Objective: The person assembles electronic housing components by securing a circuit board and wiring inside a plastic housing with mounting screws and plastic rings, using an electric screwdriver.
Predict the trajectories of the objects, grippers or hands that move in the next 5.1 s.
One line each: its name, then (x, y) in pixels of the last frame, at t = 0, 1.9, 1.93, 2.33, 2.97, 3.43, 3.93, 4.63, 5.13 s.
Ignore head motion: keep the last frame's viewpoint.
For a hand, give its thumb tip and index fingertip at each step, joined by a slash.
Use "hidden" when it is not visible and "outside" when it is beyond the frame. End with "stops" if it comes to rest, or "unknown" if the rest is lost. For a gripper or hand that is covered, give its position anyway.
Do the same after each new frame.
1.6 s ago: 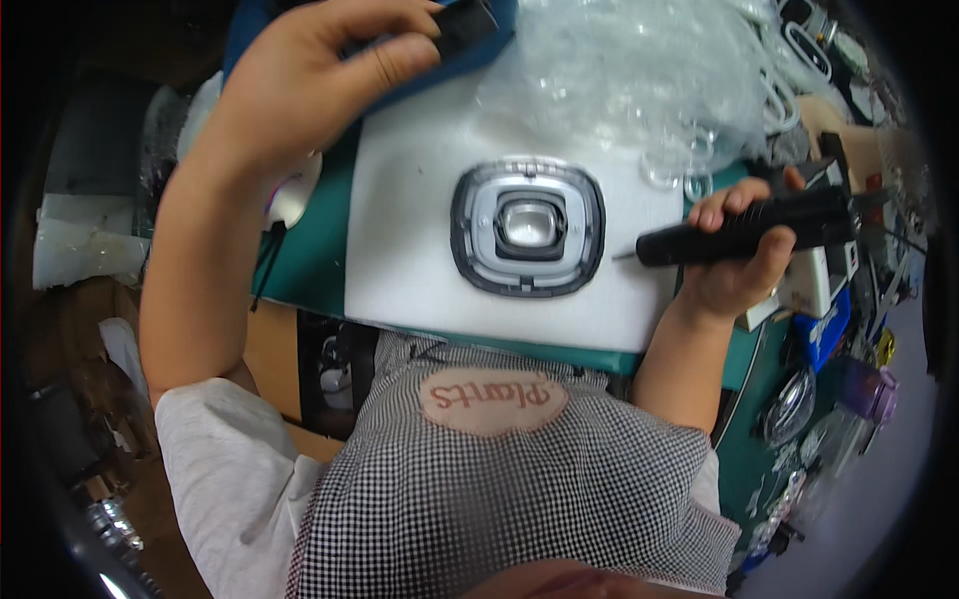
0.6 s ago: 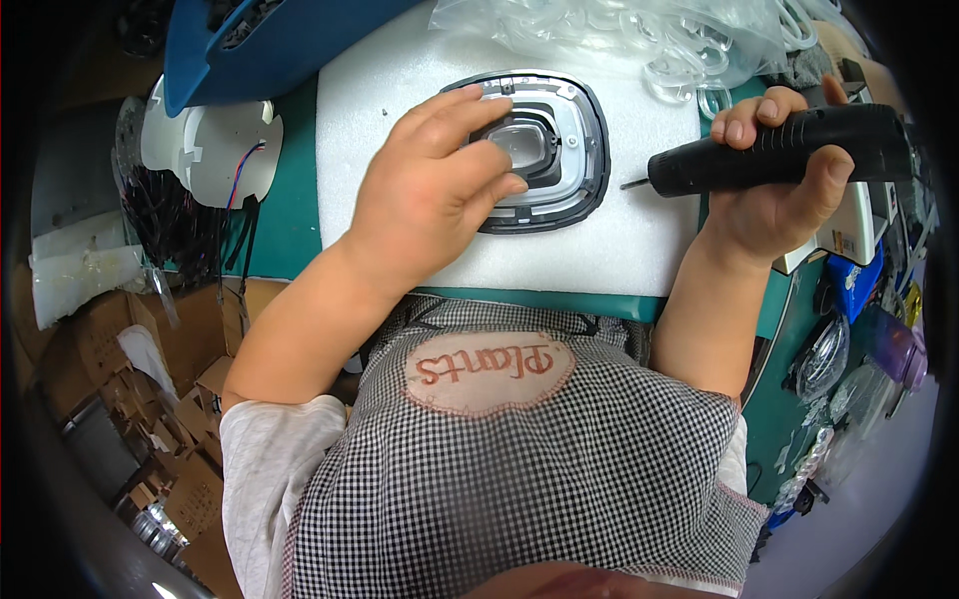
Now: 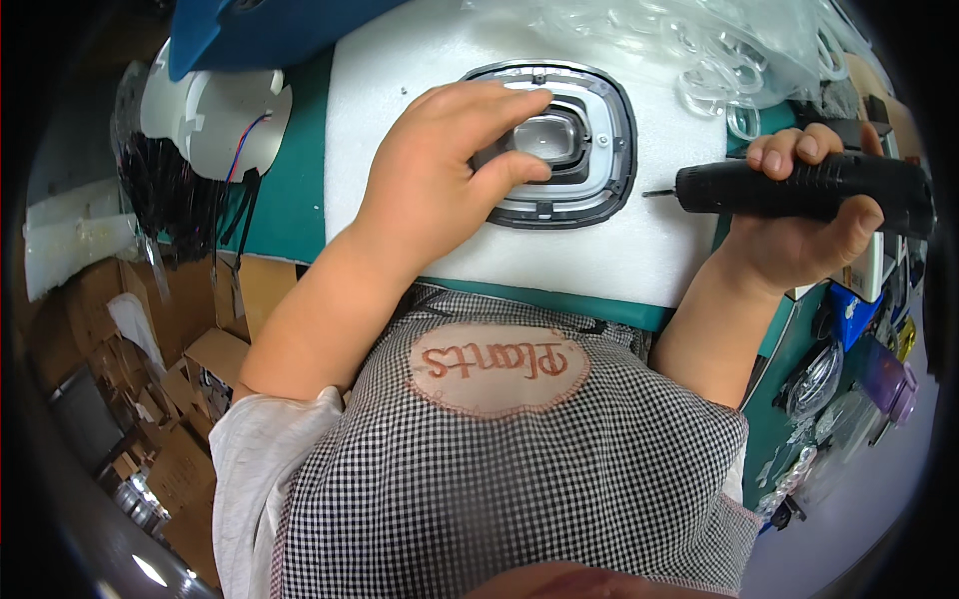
black electric screwdriver: (797, 189) (885, 397) (885, 394) (892, 364) (840, 290) (824, 226) (808, 170) (896, 272) (906, 337)
black plastic retaining ring: (545, 139) (577, 151) (577, 151) (577, 151) hidden hidden hidden hidden hidden
white circuit board with wires: (237, 124) (246, 112) (246, 112) (246, 118) (500, 153) (541, 145) (539, 135) (567, 146) (586, 154)
left hand: (535, 169)/(541, 102) (274, 151)/(209, 105) (272, 150)/(209, 104) (253, 168)/(200, 121) (447, 233)/(473, 88) (494, 220)/(552, 99) stops

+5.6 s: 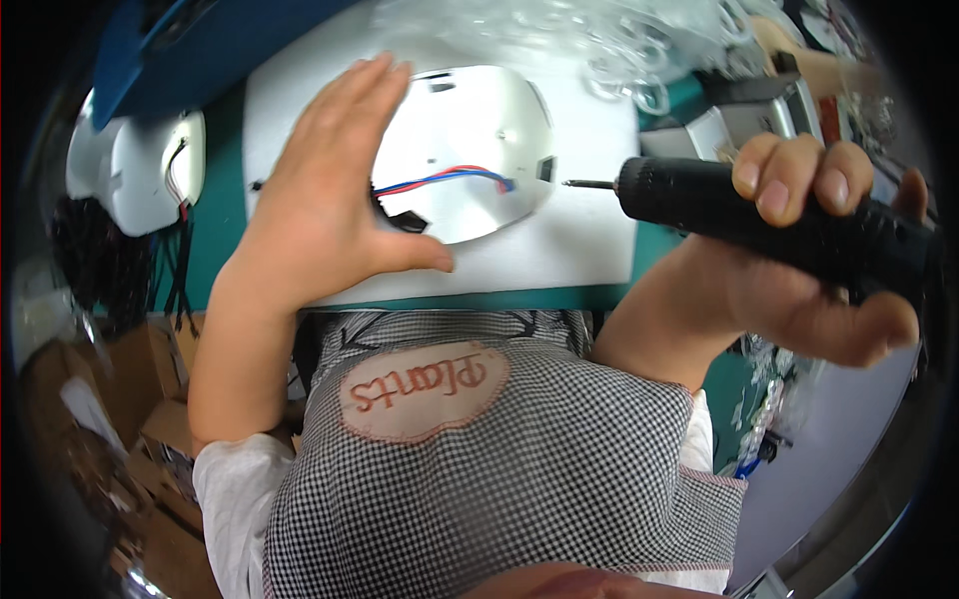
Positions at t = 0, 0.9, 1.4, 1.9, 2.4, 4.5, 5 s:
black electric screwdriver: (779, 220) (652, 130) (467, 107) (541, 49) (607, 66) (623, 107) (461, 115)
left hand: (438, 249)/(414, 66) (432, 231)/(431, 74) (444, 226)/(431, 72) (454, 231)/(436, 69) (452, 244)/(418, 72) (456, 265)/(413, 81) (455, 230)/(417, 89)

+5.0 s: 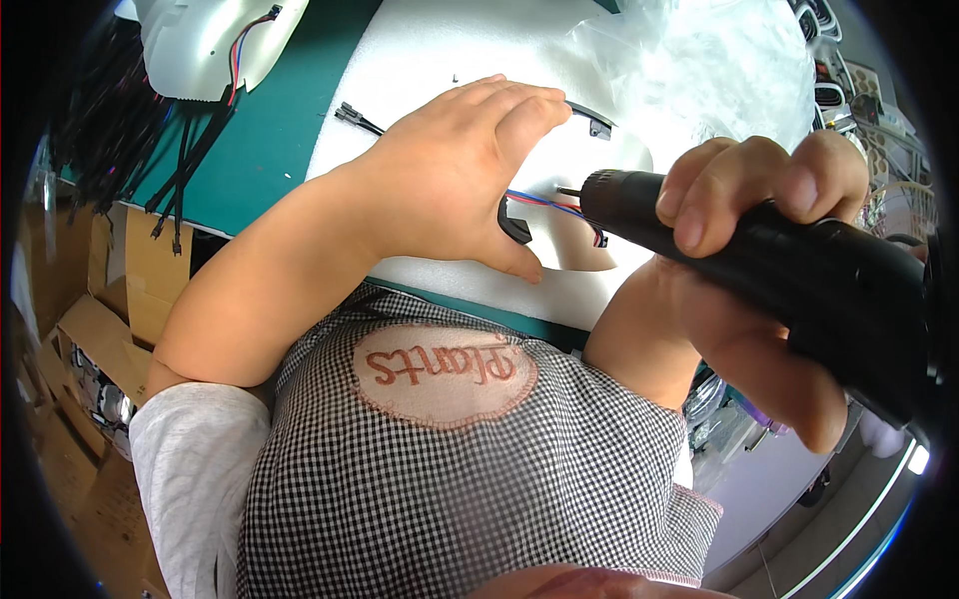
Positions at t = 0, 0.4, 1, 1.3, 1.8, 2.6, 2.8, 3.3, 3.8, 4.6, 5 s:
black electric screwdriver: (764, 265) (769, 282) (765, 245) (763, 254) (761, 253) (763, 257) (770, 256) (773, 275) (792, 272) (789, 274) (812, 274)
white circuit board with wires: (560, 186) (560, 184) (561, 185) (565, 188) (561, 186) (565, 185) (569, 185) (565, 188) (575, 189) (584, 190) (587, 189)
left hand: (521, 246)/(564, 108) (515, 239)/(568, 102) (519, 258)/(568, 106) (522, 261)/(574, 106) (515, 259)/(573, 105) (526, 267)/(581, 104) (530, 263)/(585, 106) (523, 258)/(582, 114) (506, 257)/(586, 111) (514, 256)/(593, 108) (523, 253)/(594, 106)
right hand: (751, 507)/(909, 277) (779, 504)/(926, 283) (849, 395)/(896, 253) (835, 415)/(897, 256) (834, 424)/(906, 261) (824, 435)/(913, 278) (829, 437)/(912, 288) (825, 452)/(892, 314) (829, 444)/(867, 291) (819, 464)/(880, 309) (831, 488)/(902, 262)

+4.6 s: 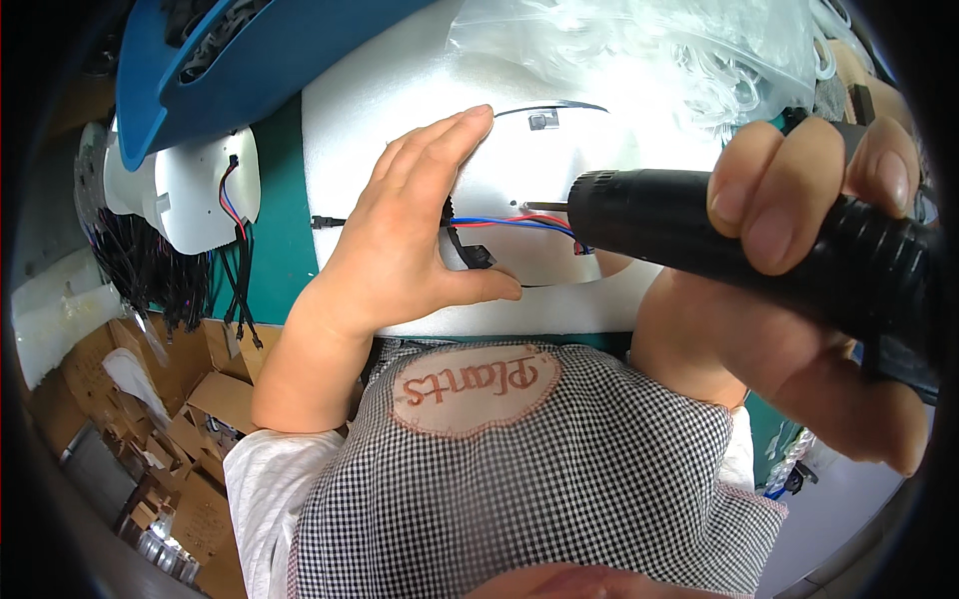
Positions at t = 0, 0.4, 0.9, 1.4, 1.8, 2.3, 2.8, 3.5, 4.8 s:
black electric screwdriver: (761, 240) (743, 260) (725, 306) (834, 271) (793, 173) (769, 190) (757, 188) (782, 194) (780, 189)
black and gray plastic housing: (542, 115) (542, 115) (542, 115) (465, 171) (291, 356) hidden hidden hidden hidden
white circuit board with wires: (532, 196) (534, 193) (531, 195) (432, 191) (271, 339) hidden hidden hidden hidden
left hand: (498, 279)/(491, 114) (506, 274)/(492, 111) (518, 267)/(496, 112) (429, 275)/(327, 124) (266, 382)/(254, 342) (266, 330)/(277, 318) (108, 225)/(122, 203) unknown

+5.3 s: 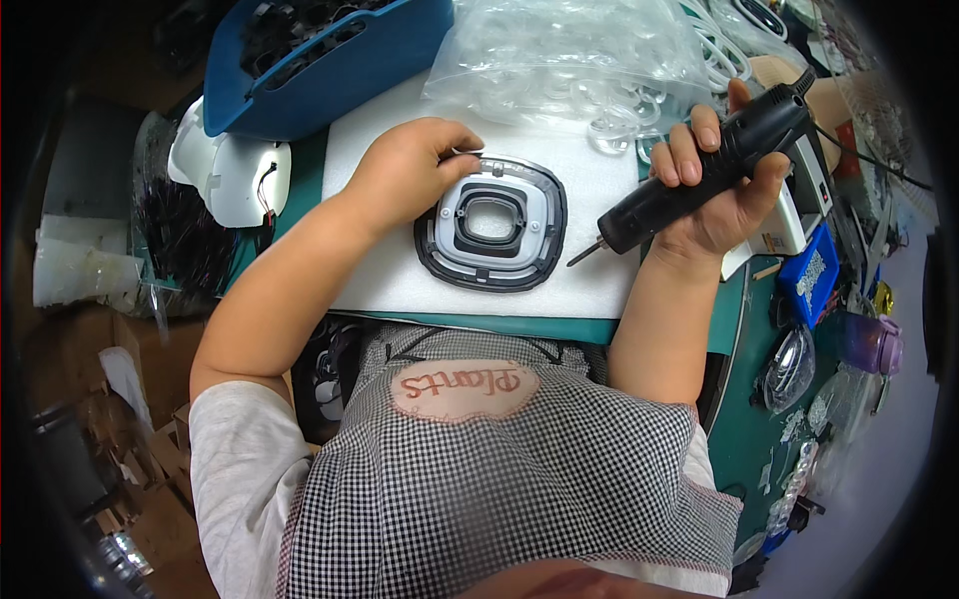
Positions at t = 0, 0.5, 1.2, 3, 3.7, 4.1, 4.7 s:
black electric screwdriver: (704, 169) (743, 191) (733, 182) (704, 174) (700, 174) stops
clear plastic lens: hidden hidden hidden (481, 195) (495, 217) (501, 221) (493, 218)
left hand: (473, 163)/(477, 149) (609, 145)/(609, 108) (627, 138)/(595, 100) (474, 187)/(503, 173) (478, 198)/(475, 187) (484, 212)/(477, 211) (477, 264)/(491, 222)
right hand: (796, 179)/(737, 80) (835, 235)/(797, 109) (820, 215)/(774, 97) (800, 186)/(741, 92) (788, 167)/(740, 83) (786, 163)/(736, 85) (796, 176)/(728, 82)

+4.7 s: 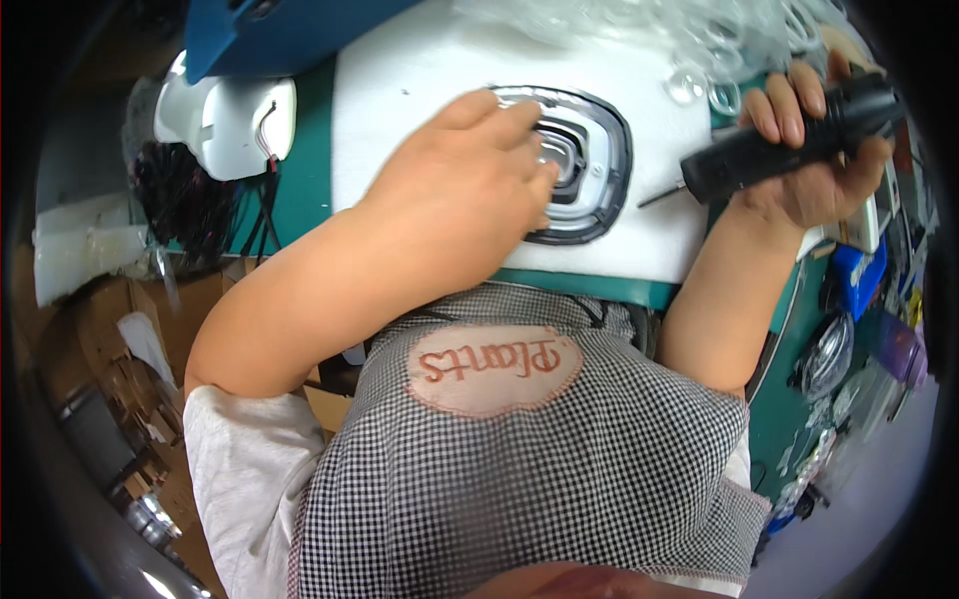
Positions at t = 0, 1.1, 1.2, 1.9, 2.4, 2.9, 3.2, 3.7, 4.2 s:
black electric screwdriver: (788, 139) (790, 125) (788, 128) (788, 123) (787, 141) (783, 147) (788, 151) (799, 155) (816, 167)
black plastic retaining ring: hidden hidden outside (547, 142) (555, 162) (552, 161) (547, 156) stops
left hand: (527, 212)/(546, 163) outside outside (503, 168)/(509, 149) (524, 184)/(526, 172) (521, 189)/(560, 129) (525, 172)/(556, 119) (403, 124)/(368, 45) (300, 128)/(224, 108)
right hand: (890, 183)/(834, 57) (862, 146)/(816, 44) (865, 157)/(823, 52) (879, 166)/(821, 40) (878, 164)/(827, 55) (887, 205)/(823, 56) (891, 201)/(825, 57) (891, 204)/(837, 62) (905, 226)/(864, 79)

